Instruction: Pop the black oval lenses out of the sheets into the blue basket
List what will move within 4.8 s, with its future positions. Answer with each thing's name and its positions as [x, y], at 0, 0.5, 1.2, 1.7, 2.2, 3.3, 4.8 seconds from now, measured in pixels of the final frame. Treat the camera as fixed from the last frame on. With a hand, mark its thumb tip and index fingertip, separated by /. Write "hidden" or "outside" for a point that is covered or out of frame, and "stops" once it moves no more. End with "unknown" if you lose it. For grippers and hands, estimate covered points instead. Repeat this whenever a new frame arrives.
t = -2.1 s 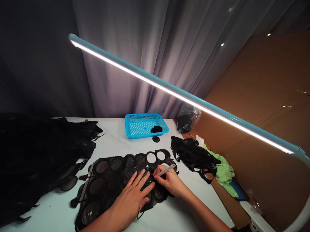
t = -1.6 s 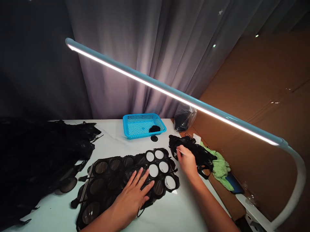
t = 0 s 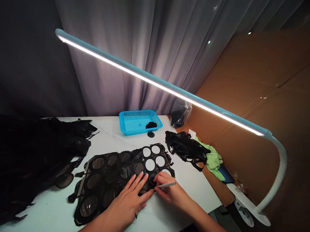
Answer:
slim silver hand tool: [166, 185] [168, 165] [152, 185] [152, 184] [152, 189] [148, 165] [144, 152]
black oval lens: [153, 180] [153, 163] hidden hidden hidden hidden hidden
black oval lens: [139, 169] [139, 169] [139, 169] [139, 169] [139, 169] [138, 172] [152, 143]
thin black rubber loop: hidden [134, 225] outside outside outside [121, 218] hidden
left hand: [142, 199]/[155, 190] [138, 207]/[149, 193] [128, 212]/[140, 199] [126, 210]/[140, 199] [126, 210]/[141, 198] [129, 192]/[139, 179] [128, 174]/[135, 164]
right hand: [156, 190]/[157, 192] [159, 164]/[157, 166] [144, 194]/[143, 196] [144, 195]/[143, 195] [142, 198]/[141, 200] [139, 174]/[141, 175] [136, 159]/[138, 160]

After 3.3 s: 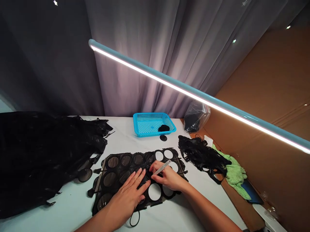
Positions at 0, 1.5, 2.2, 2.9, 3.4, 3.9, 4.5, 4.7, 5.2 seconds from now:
slim silver hand tool: [162, 168] [157, 154] [172, 138] [146, 157] [143, 165] [152, 160] [147, 172] [147, 172] [144, 180]
black oval lens: [151, 174] [166, 146] stops
black oval lens: [149, 157] [148, 155] [164, 142] hidden hidden hidden hidden hidden hidden
thin black rubber loop: [135, 218] hidden hidden hidden hidden hidden [126, 218] stops
left hand: [142, 193]/[152, 181] [141, 175]/[148, 165] [141, 175]/[147, 165] [131, 180]/[136, 168] [131, 181]/[136, 168] [132, 189]/[138, 176] [131, 201]/[140, 186] stops
right hand: [153, 176]/[154, 178] [150, 160]/[151, 161] [164, 138]/[162, 141] [137, 164]/[138, 165] [137, 166]/[135, 168] [147, 159]/[146, 161] [139, 181]/[141, 183] [139, 181]/[141, 183] [144, 172]/[141, 175]

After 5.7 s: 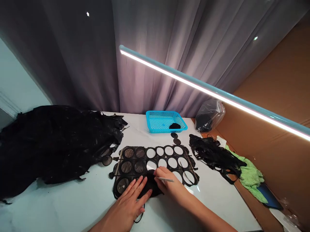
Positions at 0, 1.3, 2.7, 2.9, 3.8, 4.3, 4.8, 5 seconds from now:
slim silver hand tool: [165, 179] [181, 160] [160, 155] [146, 167] [146, 166] [158, 147] [225, 147] [191, 141]
black oval lens: [153, 183] [170, 153] hidden hidden hidden hidden hidden hidden
black oval lens: [139, 186] [139, 186] [150, 155] hidden hidden hidden hidden hidden
black oval lens: hidden [139, 169] [139, 169] [139, 169] [139, 168] [148, 154] [205, 148] hidden
thin black rubber loop: [139, 215] [137, 219] [126, 228] [127, 217] [124, 215] [124, 215] hidden hidden
left hand: [144, 207]/[153, 191] [143, 208]/[153, 197] [131, 215]/[137, 199] [131, 195]/[137, 182] [131, 189]/[140, 177] [130, 189]/[139, 178] [133, 172]/[137, 162] [136, 168]/[140, 159]
right hand: [158, 177]/[156, 180] [168, 160]/[165, 161] [151, 158]/[149, 161] [142, 168]/[140, 171] [141, 173]/[140, 175] [151, 148]/[151, 151] [208, 142]/[211, 148] [177, 142]/[177, 145]

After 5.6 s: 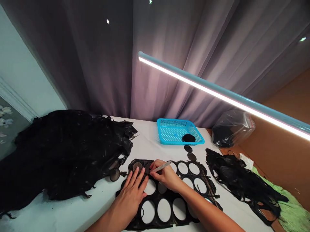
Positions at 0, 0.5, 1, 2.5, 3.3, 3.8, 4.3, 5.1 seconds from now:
slim silver hand tool: [161, 167] [155, 179] [152, 160] [146, 184] [145, 186] [142, 212] [148, 209] [146, 213]
left hand: [145, 190]/[149, 177] [144, 189]/[149, 177] [136, 190]/[138, 176] [129, 211]/[134, 196] [128, 225]/[137, 207] [128, 226]/[137, 208] outside/[130, 222] outside/[130, 231]
right hand: [152, 173]/[154, 176] [150, 178]/[149, 180] [147, 162]/[145, 163] [140, 186]/[136, 189] [135, 196]/[137, 198] [136, 200]/[134, 201] [141, 203]/[136, 208] [134, 226]/[135, 230]

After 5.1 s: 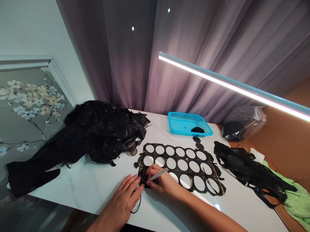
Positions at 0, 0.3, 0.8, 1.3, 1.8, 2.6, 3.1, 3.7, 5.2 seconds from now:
slim silver hand tool: [158, 175] [158, 179] [157, 175] [166, 160] [267, 175] [173, 185] [202, 162] [212, 151] [242, 182]
black oval lens: [145, 176] [145, 176] [145, 175] [153, 164] [246, 171] hidden hidden hidden hidden
thin black rubber loop: [136, 204] [137, 204] [137, 203] [136, 203] [137, 194] [133, 198] [146, 175] [169, 157] [193, 184]
thin black rubber ring: hidden hidden hidden hidden [159, 183] [158, 186] [182, 174] [187, 155] hidden
left hand: [135, 193]/[146, 185] [136, 192]/[145, 186] [137, 193]/[146, 185] [132, 192]/[145, 186] [137, 183]/[147, 180] [140, 182]/[146, 182] [157, 162]/[161, 161] [184, 147]/[192, 152] [205, 178]/[211, 180]
right hand: [149, 182]/[150, 183] [149, 183]/[149, 185] [148, 182]/[150, 183] [157, 160]/[155, 163] [244, 163]/[246, 171] [168, 204]/[169, 201] [191, 168]/[192, 172] [203, 149]/[201, 153] [222, 171]/[219, 176]

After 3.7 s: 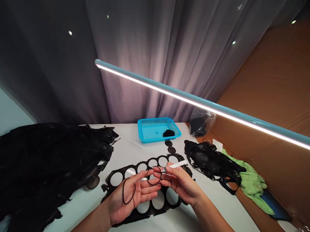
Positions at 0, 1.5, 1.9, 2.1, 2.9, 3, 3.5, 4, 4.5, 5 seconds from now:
slim silver hand tool: [175, 166] [208, 190] [215, 195] [203, 201] [216, 181] [234, 176] [193, 176] [191, 188] [194, 153] [184, 160]
thin black rubber loop: [128, 191] [162, 214] [165, 225] [165, 227] [165, 226] [166, 226] [166, 219] [165, 220] [168, 215] hidden
left hand: [145, 172]/[157, 173] [174, 200]/[181, 200] [175, 209]/[184, 198] [176, 209]/[184, 199] [175, 207]/[183, 198] [175, 208]/[183, 199] [175, 195]/[179, 183] [174, 197]/[180, 184] [176, 196]/[181, 183] [176, 184]/[178, 171]
right hand: [167, 167]/[167, 170] [190, 184]/[190, 188] [199, 185]/[198, 191] [189, 195]/[190, 202] [213, 177]/[209, 177] [221, 170]/[219, 171] [182, 177]/[182, 179] [181, 182]/[178, 183] [187, 153]/[187, 156] [176, 162]/[177, 165]

